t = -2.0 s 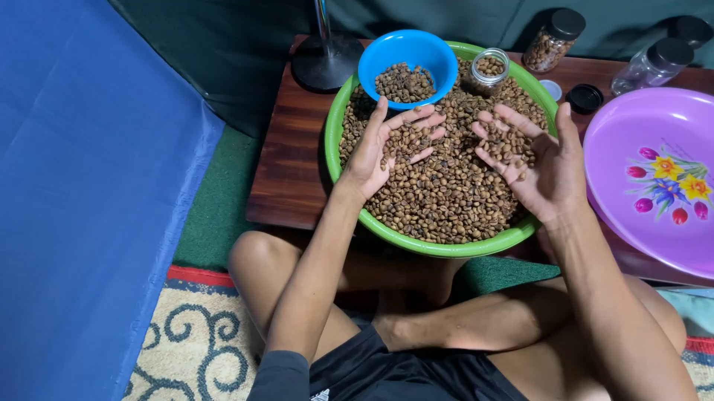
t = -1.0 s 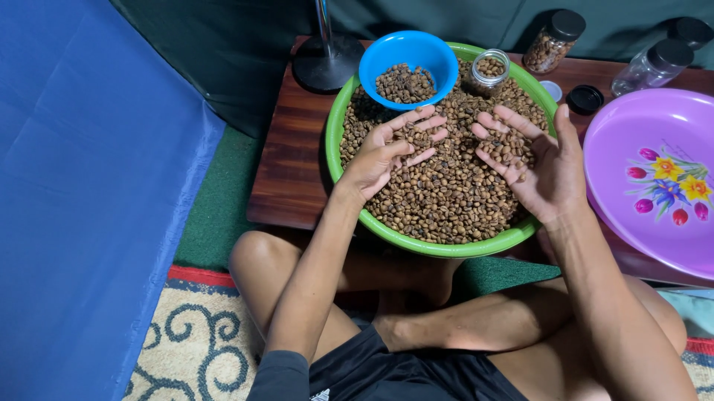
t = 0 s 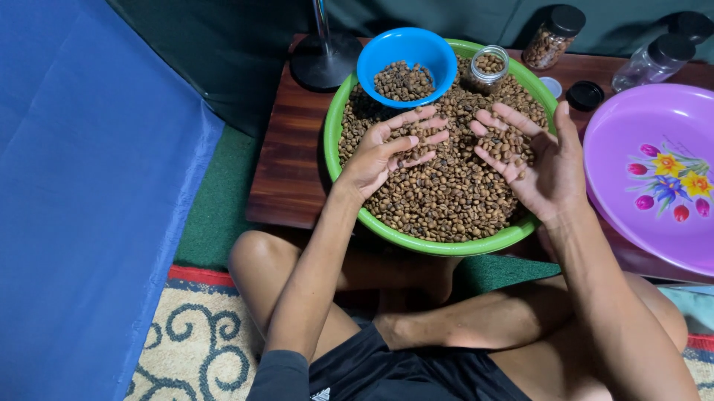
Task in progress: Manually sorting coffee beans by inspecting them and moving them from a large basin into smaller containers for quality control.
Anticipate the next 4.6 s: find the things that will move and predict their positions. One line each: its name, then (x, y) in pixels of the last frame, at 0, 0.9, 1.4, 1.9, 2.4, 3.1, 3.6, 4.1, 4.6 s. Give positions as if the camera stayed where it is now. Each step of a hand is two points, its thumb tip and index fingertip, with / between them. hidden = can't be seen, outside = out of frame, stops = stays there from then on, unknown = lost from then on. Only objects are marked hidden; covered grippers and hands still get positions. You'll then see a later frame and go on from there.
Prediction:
handful of coffee beans: (507, 144) (501, 145) (491, 155) hidden hidden hidden hidden hidden hidden
left hand: (417, 143)/(431, 110) (415, 142)/(429, 110) (414, 142)/(430, 111) (403, 124)/(429, 110) (407, 129)/(430, 111) (405, 156)/(429, 106) (405, 162)/(427, 104) (416, 153)/(423, 96) (415, 146)/(419, 96)
right hand: (568, 104)/(498, 109) (527, 141)/(492, 107) (502, 143)/(485, 107) (501, 135)/(482, 110) (518, 129)/(496, 111) (520, 123)/(496, 121) (529, 131)/(498, 122) (517, 127)/(497, 126) (499, 137)/(486, 135)

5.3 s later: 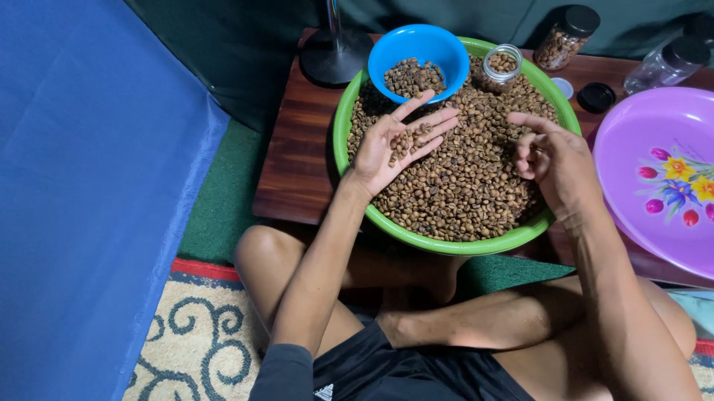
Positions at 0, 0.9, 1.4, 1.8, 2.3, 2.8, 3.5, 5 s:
left hand: (402, 126)/(434, 92) (418, 122)/(432, 84) (430, 141)/(454, 92) (416, 74)/(428, 7) (403, 221)/(397, 138) (442, 131)/(453, 114) (432, 199)/(426, 194) (426, 153)/(435, 141)
right hand: (544, 128)/(512, 115) (520, 141)/(521, 107) (494, 132)/(483, 109) (442, 58)/(446, 15) (512, 222)/(490, 150) (504, 136)/(494, 105) (487, 207)/(455, 190) (510, 152)/(502, 139)

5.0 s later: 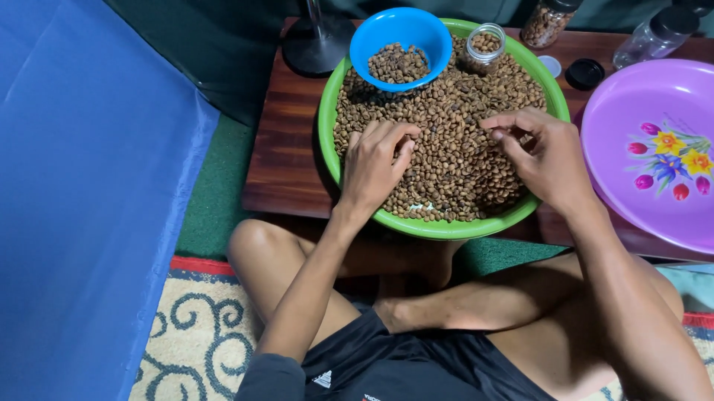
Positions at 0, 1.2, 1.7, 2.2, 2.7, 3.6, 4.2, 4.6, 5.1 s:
left hand: (409, 145)/(417, 132) (411, 156)/(415, 151) (404, 146)/(413, 128) (417, 142)/(422, 133) (413, 124)/(422, 119) (425, 154)/(433, 147) (423, 138)/(429, 128) (419, 135)/(423, 122) (393, 139)/(405, 124)
right hand: (493, 141)/(484, 128) (438, 173)/(438, 165) (441, 168)/(434, 159) (462, 153)/(458, 141) (461, 151)/(461, 140) (467, 145)/(462, 131) (470, 145)/(467, 132) (472, 142)/(468, 128) (485, 138)/(483, 127)

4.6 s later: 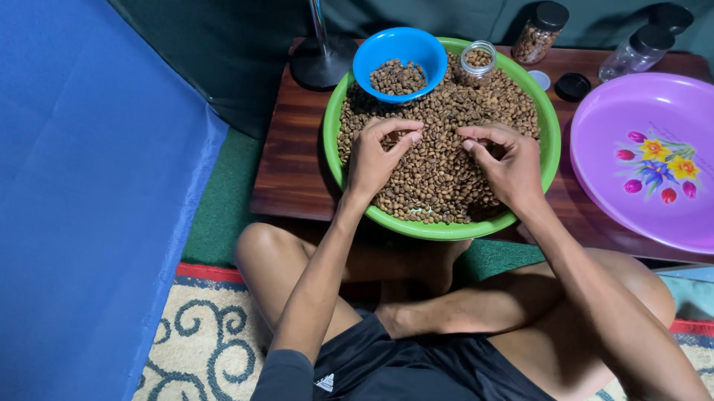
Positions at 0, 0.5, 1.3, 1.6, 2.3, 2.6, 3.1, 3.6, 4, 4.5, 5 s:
left hand: (416, 138)/(420, 126) (392, 143)/(403, 129) (403, 85)/(403, 81) (407, 67)/(407, 57) (404, 168)/(402, 133) (418, 132)/(430, 102) (392, 188)/(388, 186) (398, 156)/(415, 153) (384, 148)/(401, 135) (395, 173)/(408, 162) (398, 175)/(402, 165)
right hand: (465, 144)/(461, 132) (478, 141)/(476, 131) (450, 112)/(450, 102) (426, 68)/(421, 59) (479, 174)/(475, 126) (485, 123)/(466, 92) (521, 181)/(499, 176) (451, 172)/(441, 155) (454, 160)/(451, 149) (477, 150)/(470, 138) (478, 141)/(470, 131)

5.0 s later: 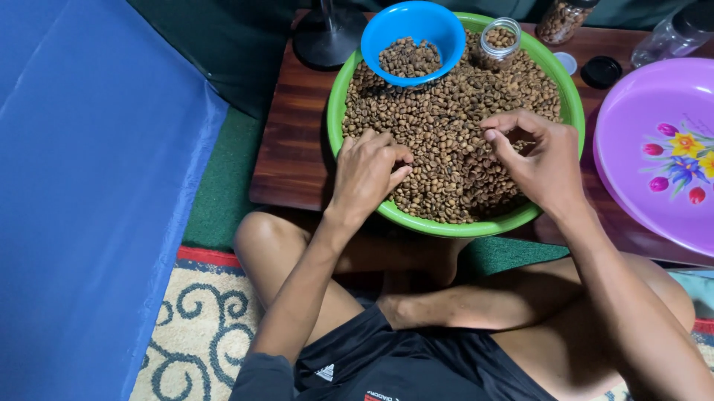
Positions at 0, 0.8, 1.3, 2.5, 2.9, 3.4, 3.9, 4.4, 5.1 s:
left hand: (404, 170)/(408, 159) (418, 39)/(402, 56) (386, 114)/(397, 113) (418, 60)/(423, 44) (345, 114)/(358, 97) (444, 134)/(462, 96) (368, 173)/(370, 143) (406, 134)/(417, 117) (419, 130)/(437, 119)
right hand: (493, 137)/(485, 127) (451, 51)/(446, 37) (452, 119)/(443, 107) (440, 51)/(432, 41) (522, 137)/(492, 91) (486, 129)/(475, 96) (544, 198)/(523, 146) (509, 156)/(491, 139) (495, 147)/(478, 131)

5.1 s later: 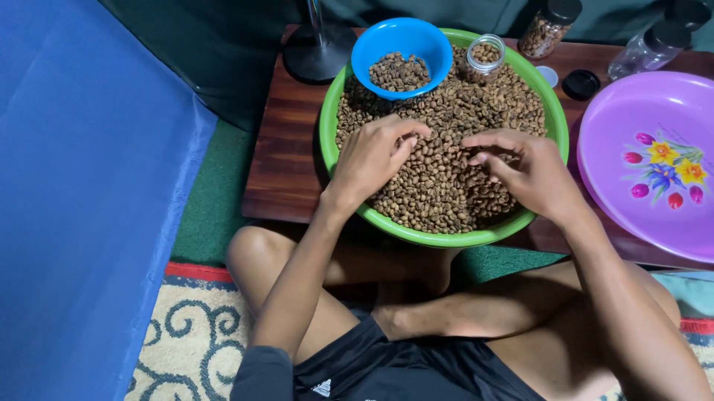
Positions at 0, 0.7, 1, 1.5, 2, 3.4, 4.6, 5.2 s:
left hand: (410, 143)/(427, 132) (406, 144)/(421, 123) (432, 160)/(449, 150) (437, 165)/(447, 160) (401, 168)/(409, 159) (426, 197)/(433, 192) (408, 122)/(422, 112) (434, 131)/(438, 123)
right hand: (484, 159)/(467, 143) (487, 142)/(481, 125) (471, 159)/(461, 145) (501, 169)/(487, 157) (474, 175)/(457, 150) (466, 202)/(451, 196) (531, 125)/(517, 112) (503, 135)/(499, 127)

